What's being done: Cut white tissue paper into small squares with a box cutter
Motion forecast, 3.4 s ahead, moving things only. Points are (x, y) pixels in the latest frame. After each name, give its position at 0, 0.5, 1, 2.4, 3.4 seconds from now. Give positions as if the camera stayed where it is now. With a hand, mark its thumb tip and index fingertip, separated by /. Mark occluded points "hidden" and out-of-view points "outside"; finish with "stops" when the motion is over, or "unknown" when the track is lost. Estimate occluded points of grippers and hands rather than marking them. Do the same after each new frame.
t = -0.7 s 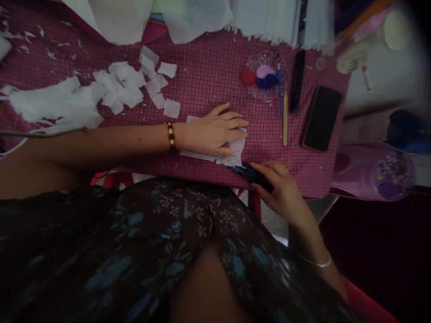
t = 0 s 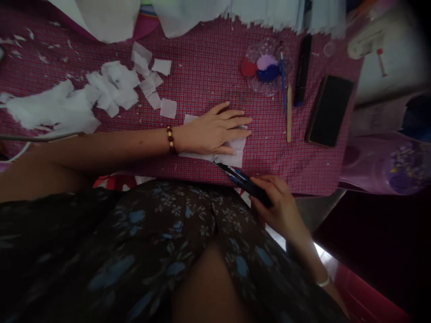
blue and black box cutter: (246, 184) (244, 176) (235, 181) (236, 174) (229, 178)
left hand: (235, 152)/(249, 135) (226, 152)/(241, 138) (225, 154)/(240, 139) (206, 144)/(220, 126) (199, 162)/(219, 136)
right hand: (253, 194)/(248, 177) (248, 183)/(242, 168) (243, 190)/(238, 173) (241, 181)/(235, 166) (234, 187)/(228, 171)

